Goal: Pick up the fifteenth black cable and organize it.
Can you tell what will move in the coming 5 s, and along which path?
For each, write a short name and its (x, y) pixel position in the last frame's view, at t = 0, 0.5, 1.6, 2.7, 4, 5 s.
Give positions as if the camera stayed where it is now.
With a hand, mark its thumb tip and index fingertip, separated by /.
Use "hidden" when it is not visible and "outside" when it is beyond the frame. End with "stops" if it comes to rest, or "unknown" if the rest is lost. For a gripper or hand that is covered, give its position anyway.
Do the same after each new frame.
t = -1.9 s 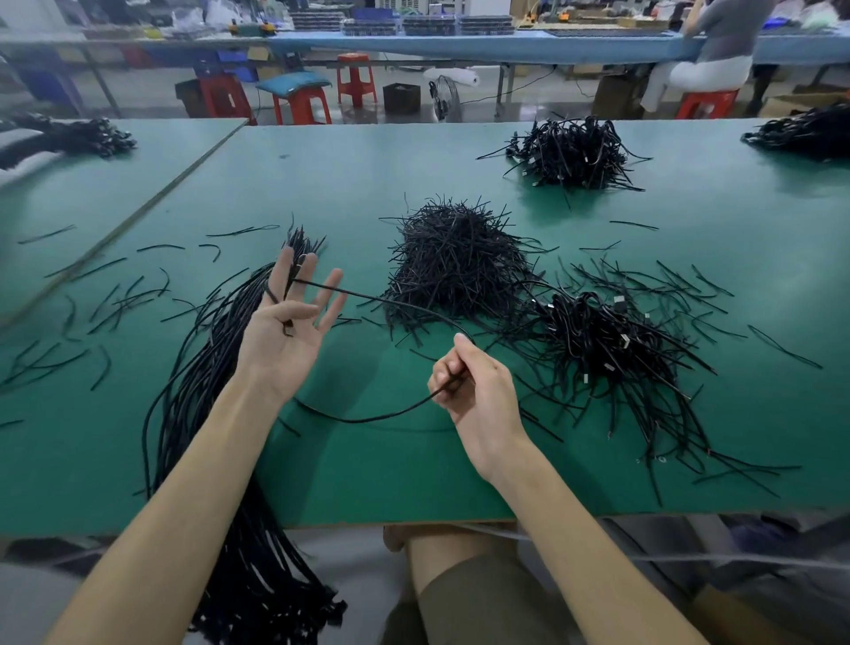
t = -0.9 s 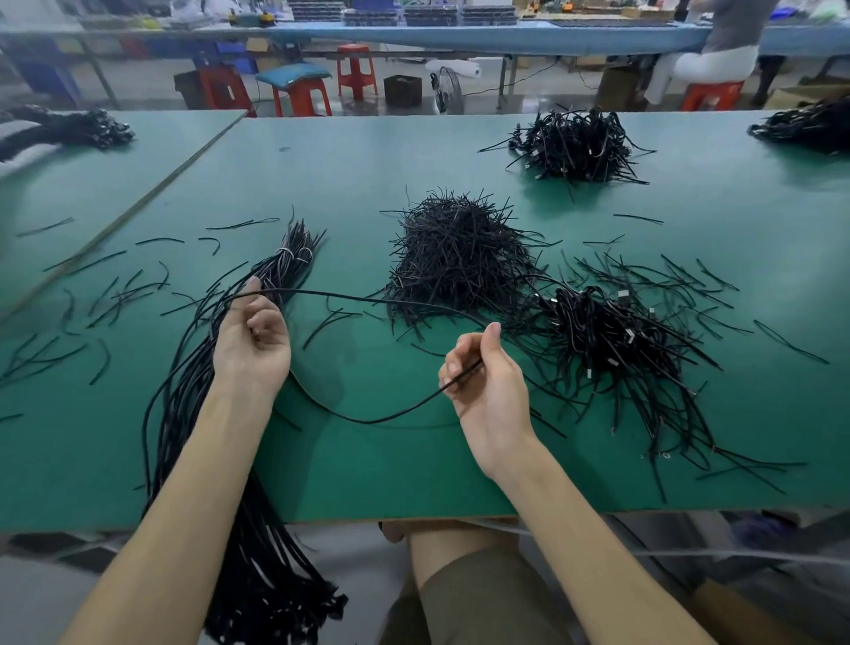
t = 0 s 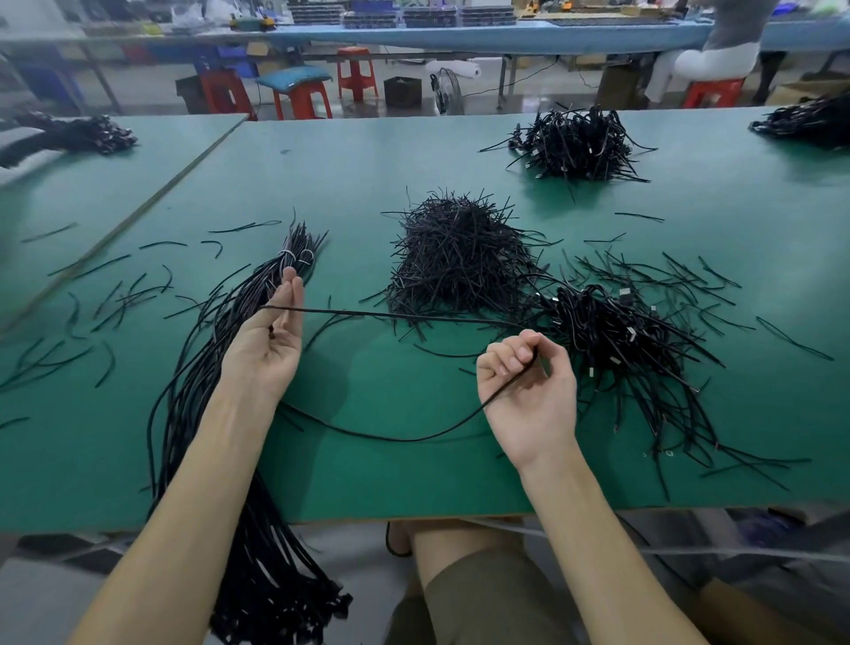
black USB cable: (505, 327) (530, 362) (482, 328) (461, 332) (408, 359) (372, 355)
left hand: (295, 290)/(293, 279) (285, 296)/(286, 287) (253, 278)/(274, 260) (378, 327)/(390, 322) (350, 292)/(339, 327) (334, 291)/(316, 324)
right hand: (524, 333)/(529, 344) (534, 336)/(540, 346) (488, 336)/(490, 362) (484, 338)/(505, 381) (452, 338)/(466, 375) (431, 346)/(449, 395)

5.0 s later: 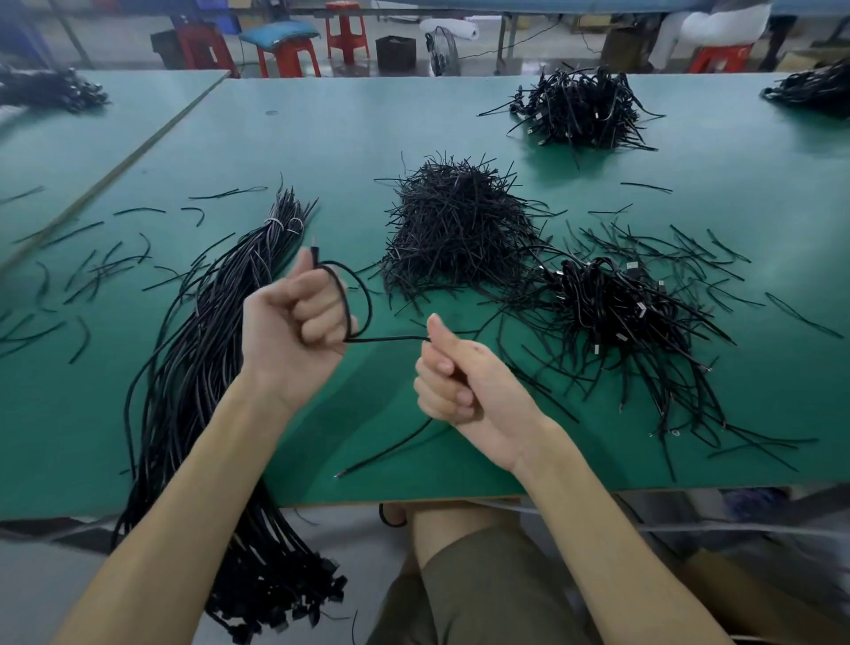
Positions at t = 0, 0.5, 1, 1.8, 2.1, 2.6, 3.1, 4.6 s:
black USB cable: (365, 330) (423, 320) (380, 315) (403, 337) (405, 332) (427, 376) (418, 395) (390, 335)
left hand: (323, 260)/(303, 296) (417, 324)/(429, 329) (352, 266)/(384, 272) (387, 292)/(381, 318) (393, 289)/(398, 324) (433, 337)/(418, 379) (456, 381)/(442, 416) (382, 292)/(388, 309)
right hand: (430, 320)/(448, 373) (442, 311)/(447, 359) (410, 336)/(416, 382) (416, 341)/(408, 330) (423, 339)/(409, 325) (438, 327)/(422, 328) (445, 321)/(435, 324) (405, 357)/(394, 354)

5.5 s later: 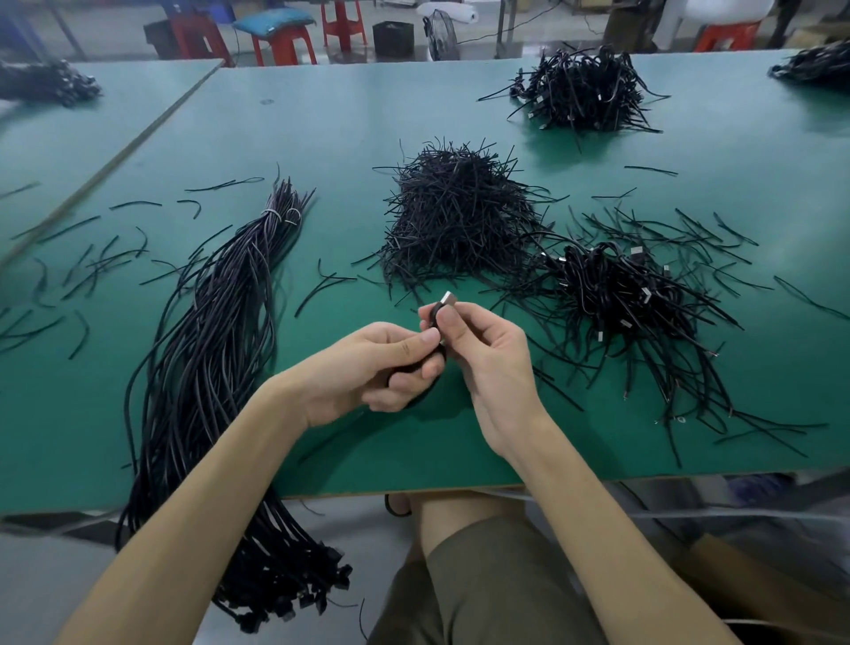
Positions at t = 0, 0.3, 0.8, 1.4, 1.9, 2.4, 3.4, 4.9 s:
black USB cable: (428, 366) (432, 368) (395, 314) (394, 325) (400, 327) (410, 331) (413, 327) (414, 294)
left hand: (442, 336)/(428, 377) (445, 341)/(424, 378) (379, 270)/(377, 301) (394, 280)/(400, 305) (407, 292)/(425, 317) (413, 296)/(424, 331) (421, 304)/(410, 328) (406, 287)/(387, 310)
right hand: (443, 312)/(427, 315) (450, 310)/(432, 314) (409, 323)/(400, 313) (397, 346)/(397, 327) (390, 347)/(395, 333) (390, 346)/(405, 349) (402, 340)/(397, 318) (428, 305)/(423, 301)

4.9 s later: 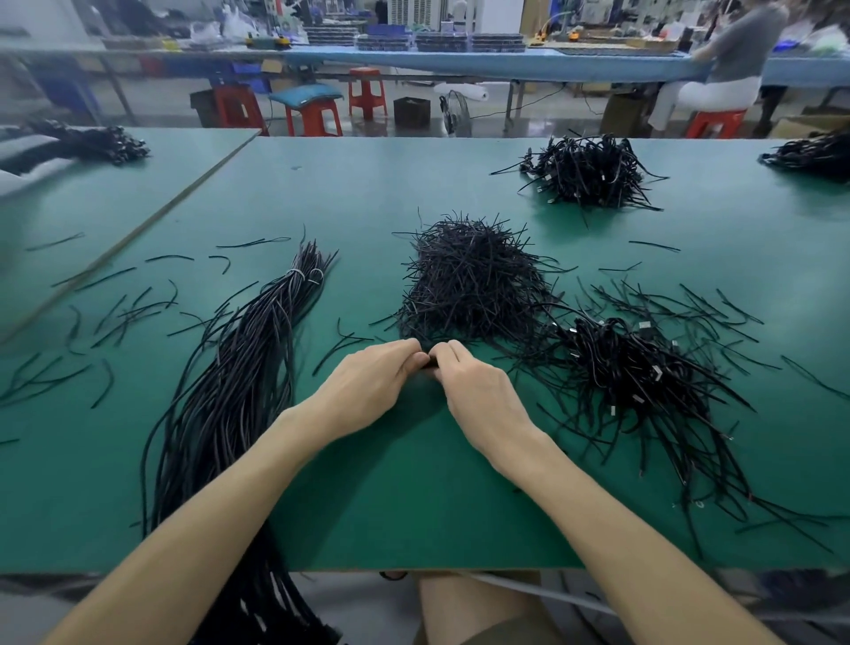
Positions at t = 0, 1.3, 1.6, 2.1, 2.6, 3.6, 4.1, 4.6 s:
black USB cable: (429, 359) (385, 323) (384, 318) (386, 316) (408, 332) (422, 346) (421, 339) (426, 338)
black twist tie: hidden hidden hidden (445, 337) (434, 346) (429, 348) (421, 355) (419, 350)
left hand: (422, 353)/(403, 374) (370, 313)/(374, 350) (365, 313)/(372, 347) (368, 314)/(378, 348) (395, 328)/(397, 361) (412, 336)/(409, 374) (410, 331)/(409, 369) (416, 329)/(400, 368)
right hand: (442, 371)/(437, 366) (477, 373)/(446, 357) (456, 363)/(440, 350) (459, 342)/(453, 333) (442, 345)/(440, 345) (441, 349)/(437, 348) (432, 361)/(430, 359) (421, 354)/(436, 327)

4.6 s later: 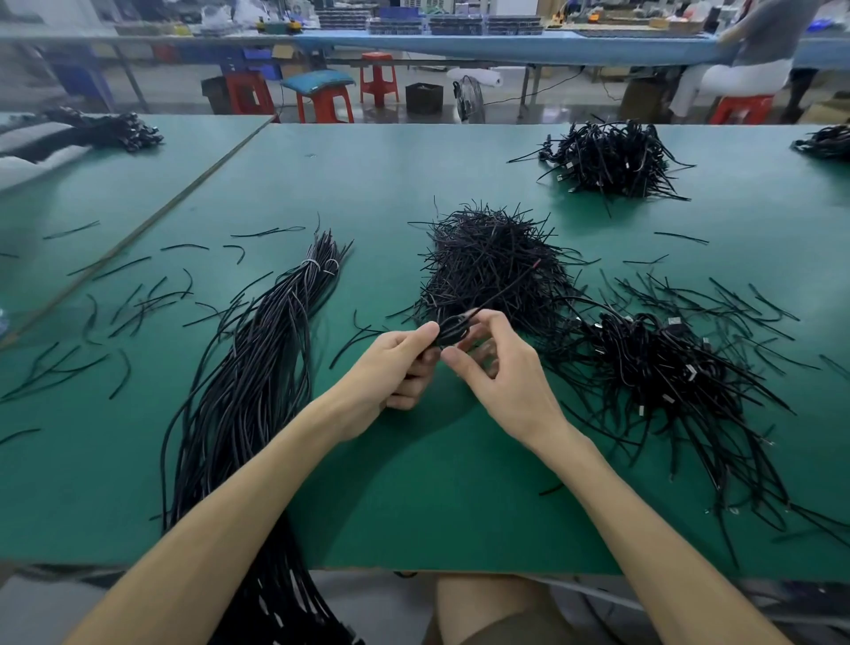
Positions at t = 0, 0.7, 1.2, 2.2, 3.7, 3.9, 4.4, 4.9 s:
black USB cable: (449, 331) (458, 344) (459, 343) (466, 337) (465, 332) (451, 344) stops
black twist tie: (441, 344) (445, 353) (448, 354) (455, 348) (461, 345) (451, 353) stops
left hand: (439, 322)/(422, 362) (447, 332)/(425, 366) (449, 331)/(433, 374) (446, 353)/(457, 321) (452, 346)/(462, 327) (446, 351)/(459, 337) (435, 358)/(451, 364) (457, 366)/(455, 344)
right hand: (444, 349)/(458, 320) (438, 362)/(444, 329) (453, 357)/(465, 366) (461, 351)/(462, 368) (462, 350)/(459, 368) stops

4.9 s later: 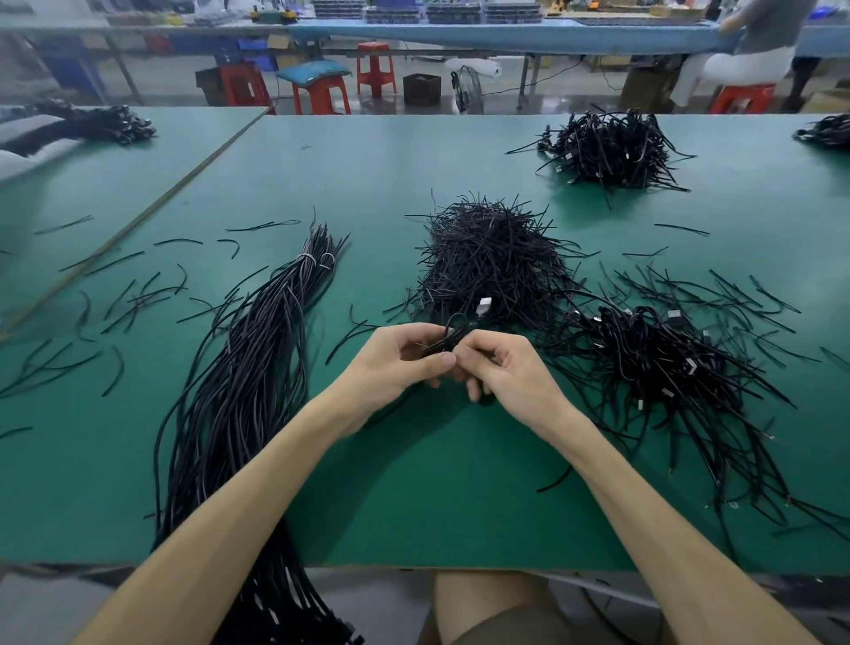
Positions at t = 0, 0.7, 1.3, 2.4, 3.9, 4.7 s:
black USB cable: (448, 339) (440, 352) (445, 348) (445, 348) (462, 338) (543, 311)
bundle of long black cables: (236, 396) (236, 396) (236, 396) (236, 396) (236, 396) (233, 429)
left hand: (453, 361)/(452, 338) (415, 332)/(427, 332) (456, 353)/(456, 333) (455, 352)/(437, 339) (455, 355)/(448, 336) (292, 365)/(283, 355)
right hand: (456, 350)/(454, 368) (455, 357)/(455, 376) (458, 350)/(456, 368) (452, 352)/(455, 373) (457, 334)/(452, 347) (551, 284)/(532, 299)

